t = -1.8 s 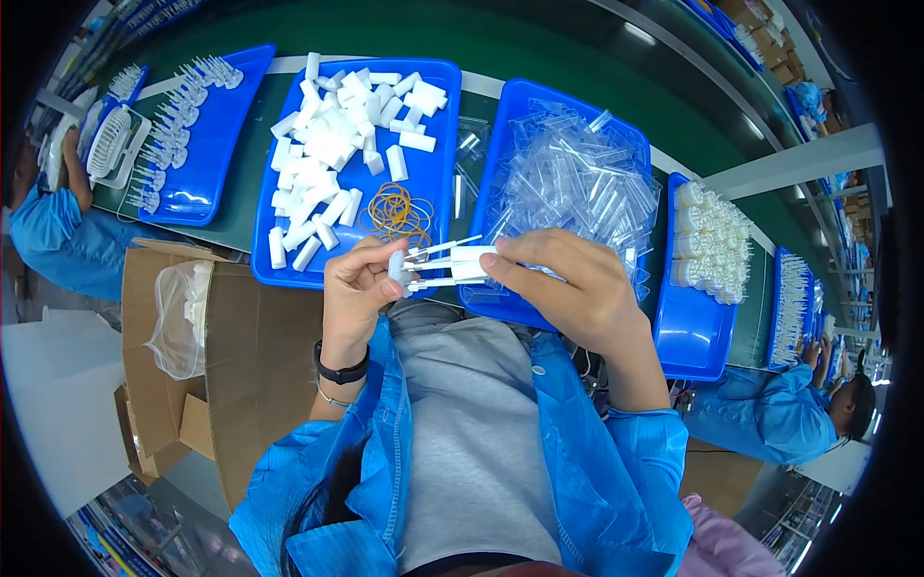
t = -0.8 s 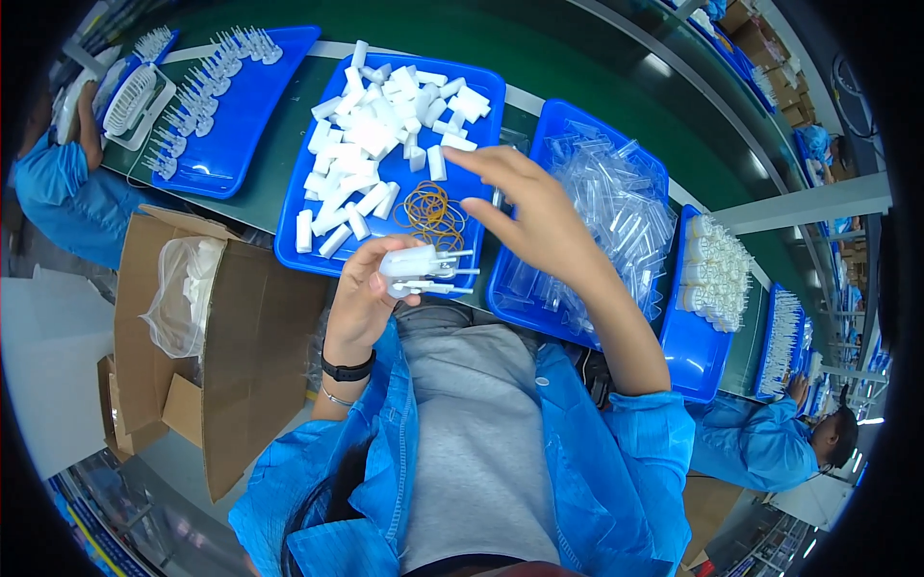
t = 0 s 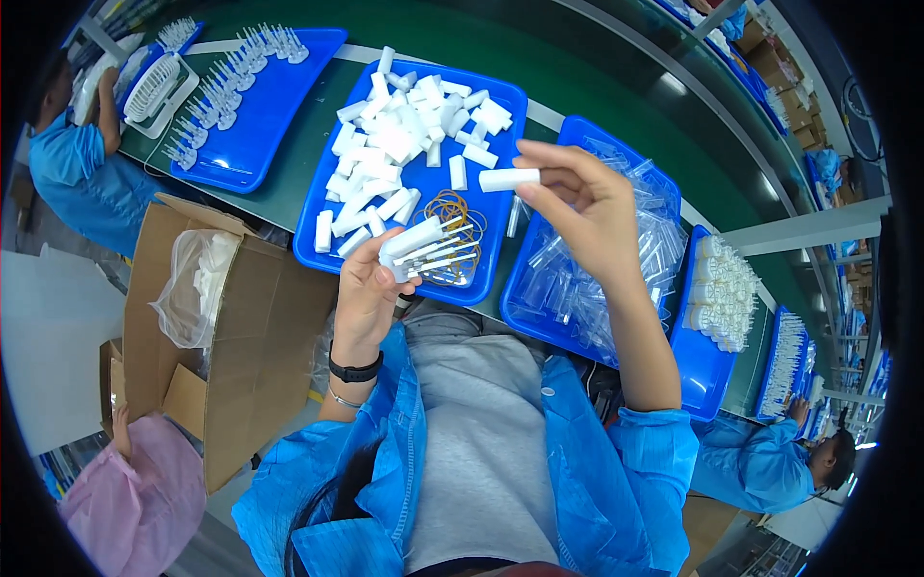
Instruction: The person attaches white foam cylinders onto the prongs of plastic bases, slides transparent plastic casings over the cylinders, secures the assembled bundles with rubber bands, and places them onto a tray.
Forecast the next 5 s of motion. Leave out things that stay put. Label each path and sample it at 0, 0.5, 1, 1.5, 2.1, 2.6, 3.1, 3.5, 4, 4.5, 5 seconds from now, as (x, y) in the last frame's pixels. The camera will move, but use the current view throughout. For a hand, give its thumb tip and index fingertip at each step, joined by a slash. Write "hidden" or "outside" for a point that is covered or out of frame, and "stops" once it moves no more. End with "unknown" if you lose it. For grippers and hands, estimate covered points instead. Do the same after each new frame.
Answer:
white pronged plastic base: (394, 261) (420, 265) (433, 277) (453, 286) (409, 267) (420, 277) (413, 264) (432, 270) (437, 270) (459, 283) (413, 262)
white foam cylinder: (414, 237) (443, 240) (458, 258) hidden hidden hidden hidden hidden hidden hidden hidden
white foam cylinder: (508, 179) (525, 258) (516, 272) (487, 287) (429, 255) (447, 263) (441, 243) (460, 246) (466, 248) (492, 262) hidden
white foam cylinder: (458, 172) (458, 172) (458, 172) (458, 172) (458, 172) (453, 165) (537, 190) (543, 266) (551, 280) (495, 296) (436, 250)
left hand: (379, 267)/(400, 228) (403, 269)/(422, 231) (423, 279)/(440, 244) (453, 294)/(463, 263) (391, 264)/(409, 228) (406, 285)/(430, 245) (393, 269)/(420, 234) (418, 270)/(435, 237) (423, 270)/(443, 240) (457, 288)/(465, 254) (416, 276)/(415, 232)
right hand: (524, 189)/(517, 166) (552, 266)/(546, 257) (544, 291)/(535, 279) (519, 305)/(511, 297) (472, 189)/(460, 158) (461, 179)/(458, 161) (546, 202)/(554, 172) (553, 283)/(563, 255) (560, 298)/(572, 279) (515, 316)/(517, 300) (494, 235)/(490, 209)

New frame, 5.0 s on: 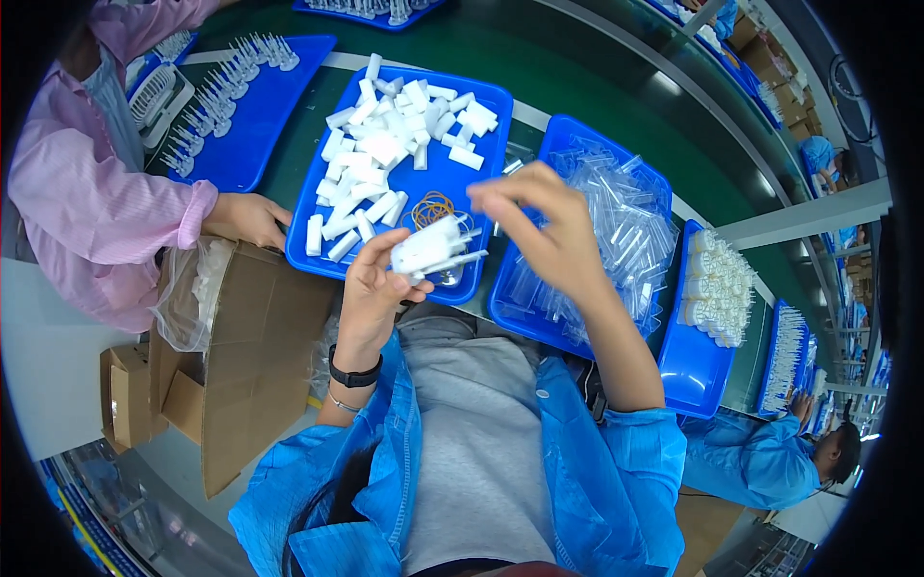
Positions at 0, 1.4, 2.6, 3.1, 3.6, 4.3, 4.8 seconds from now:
white pronged plastic base: (401, 263) (398, 262) (405, 264) (357, 261) (323, 255) (330, 249) (372, 257)
white foam cylinder: hidden (474, 248) (428, 251) (378, 246) hidden hidden hidden
left hand: (404, 276)/(404, 234) (379, 259)/(397, 238) (391, 257)/(407, 241) (353, 266)/(367, 229) (305, 251)/(336, 233) (314, 243)/(351, 224) (349, 250)/(378, 227)
right hand: (478, 233)/(474, 208) (501, 248)/(492, 228) (459, 272)/(452, 260) (434, 214)/(420, 193) (383, 203)/(382, 196) (408, 215)/(424, 189) (532, 254)/(521, 243)

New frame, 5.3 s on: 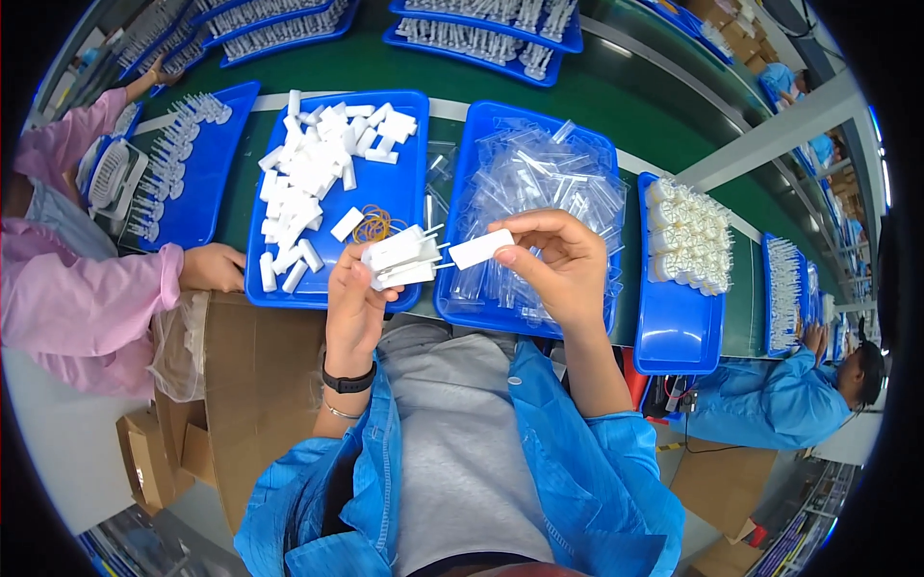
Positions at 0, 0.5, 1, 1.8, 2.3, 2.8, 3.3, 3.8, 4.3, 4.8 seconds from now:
white pronged plastic base: (374, 268) (389, 278) (393, 275) (407, 279) (365, 269) (374, 274) (384, 283) (400, 293) (412, 303) (417, 304)
white foam cylinder: (481, 248) (460, 274) (460, 274) (435, 281) hidden hidden hidden hidden hidden hidden
transparent plastic casing: hidden hidden hidden hidden hidden hidden (540, 239) (495, 282) (477, 291) (471, 297)
left hand: (350, 259)/(374, 245) (372, 271)/(391, 256) (376, 267)/(388, 256) (403, 273)/(404, 259) (353, 270)/(362, 240) (375, 281)/(372, 246) (382, 288)/(385, 261) (412, 300)/(407, 278) (437, 318)/(432, 282) (441, 318)/(436, 290)
right hand: (497, 256)/(504, 224) (479, 280)/(486, 261) (477, 274)/(486, 265) (454, 285)/(463, 274) (568, 249)/(576, 223) (575, 239)/(583, 193) (560, 265)/(567, 233) (511, 302)/(514, 259) (480, 314)/(485, 271) (474, 323)/(473, 279)

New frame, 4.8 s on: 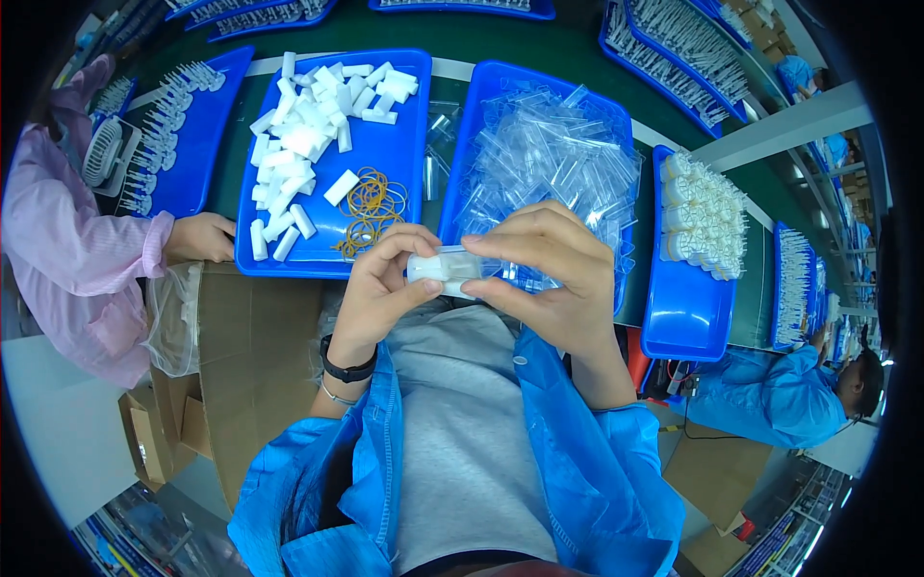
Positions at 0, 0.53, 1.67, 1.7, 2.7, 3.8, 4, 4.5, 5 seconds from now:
white pronged plastic base: (413, 271) (405, 268) (396, 260) (393, 260) (406, 262) stops
transparent plastic casing: (471, 265) (462, 267) (462, 260) (461, 260) (457, 257) (443, 254) stops
transparent plastic casing: hidden hidden hidden hidden hidden hidden hidden (554, 219) (515, 255)
left hand: (439, 287)/(434, 256) (437, 284)/(430, 252) (399, 257)/(413, 227) (383, 247)/(406, 219) (400, 263)/(428, 227) (415, 272)/(418, 232) (414, 274)/(417, 234) (413, 267)/(418, 232) (424, 270)/(426, 236)
right hand: (473, 294)/(473, 245) (493, 284)/(493, 262) (498, 275)/(499, 242) (499, 274)/(500, 240) (467, 293)/(460, 252) (581, 191)/(585, 178) (554, 202)/(572, 169) (563, 240)/(560, 196) (499, 271)/(497, 242)

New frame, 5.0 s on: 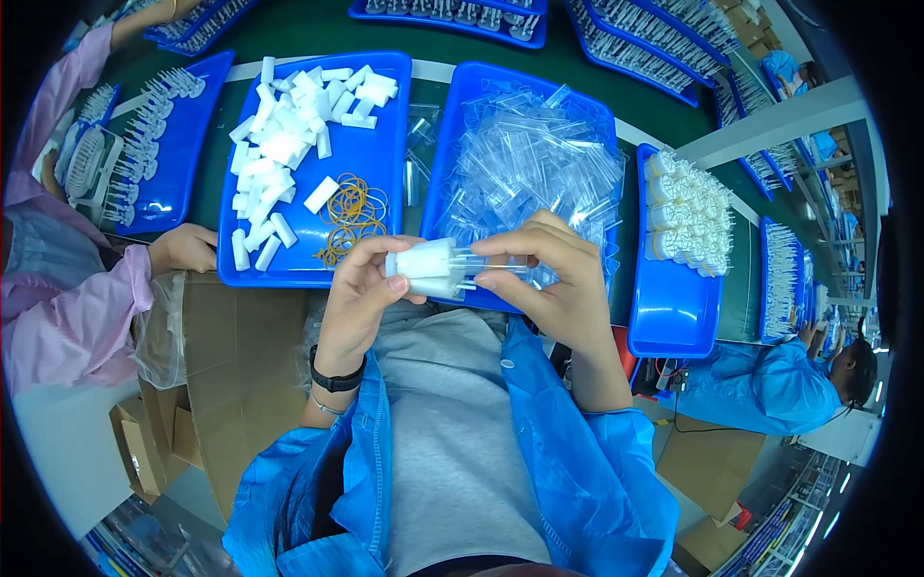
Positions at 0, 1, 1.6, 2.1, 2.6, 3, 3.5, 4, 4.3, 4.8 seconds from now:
transparent plastic casing: (498, 264) (485, 257) (476, 263) (471, 269) (462, 275) (454, 269) (448, 273) (449, 272) (455, 275) (421, 256)
left hand: (406, 279)/(407, 244) (432, 287)/(419, 257) (437, 290)/(424, 264) (434, 284)/(426, 255) (440, 281)/(436, 262) (431, 281)/(422, 254) (379, 272)/(410, 248) (390, 260)/(423, 235) (392, 262)/(425, 245) (394, 277)/(400, 228)
right hand: (482, 280)/(480, 250) (485, 279)/(475, 240) (480, 264)/(485, 244) (491, 289)/(485, 243) (494, 289)/(490, 256) (490, 286)/(485, 251) (468, 296)/(460, 260) (465, 293)/(458, 255) (466, 293)/(458, 255) (541, 180)/(540, 134)

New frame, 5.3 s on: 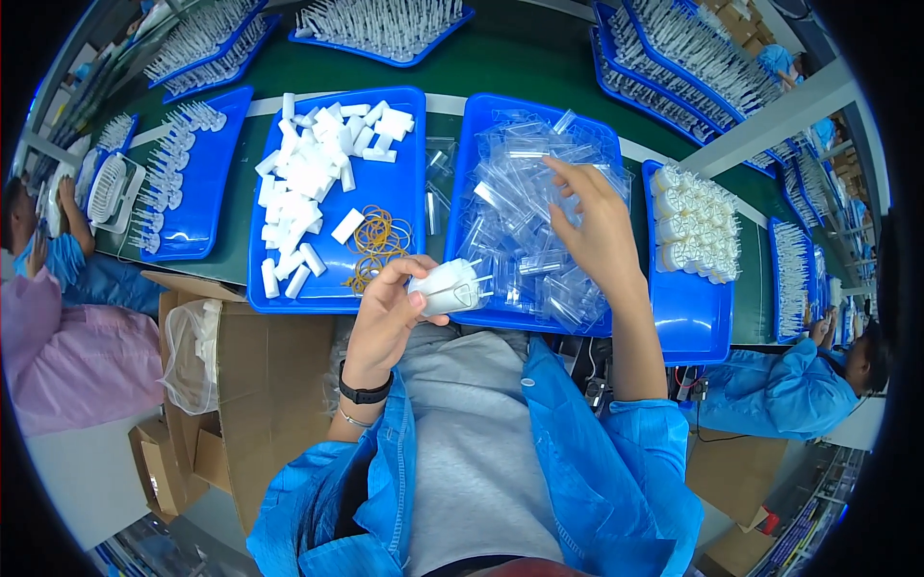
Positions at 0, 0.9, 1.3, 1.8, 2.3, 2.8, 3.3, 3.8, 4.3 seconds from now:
transparent plastic casing: hidden (465, 278) (463, 283) (467, 284) (474, 281) (475, 283) (470, 285) (461, 284) (448, 292)
left hand: (424, 295)/(426, 270) (451, 310)/(446, 278) (443, 302)/(440, 276) (444, 308)/(437, 280) (446, 311)/(433, 283) (444, 306)/(437, 278) (451, 300)/(447, 282) (414, 292)/(419, 260) (415, 297)/(420, 262)
right hand: (562, 211)/(550, 167) (480, 287)/(484, 232) (478, 302)/(465, 259) (483, 298)/(480, 263) (488, 293)/(489, 262) (489, 307)/(480, 265) (497, 299)/(493, 267) (499, 290)/(495, 260) (460, 309)/(451, 272)

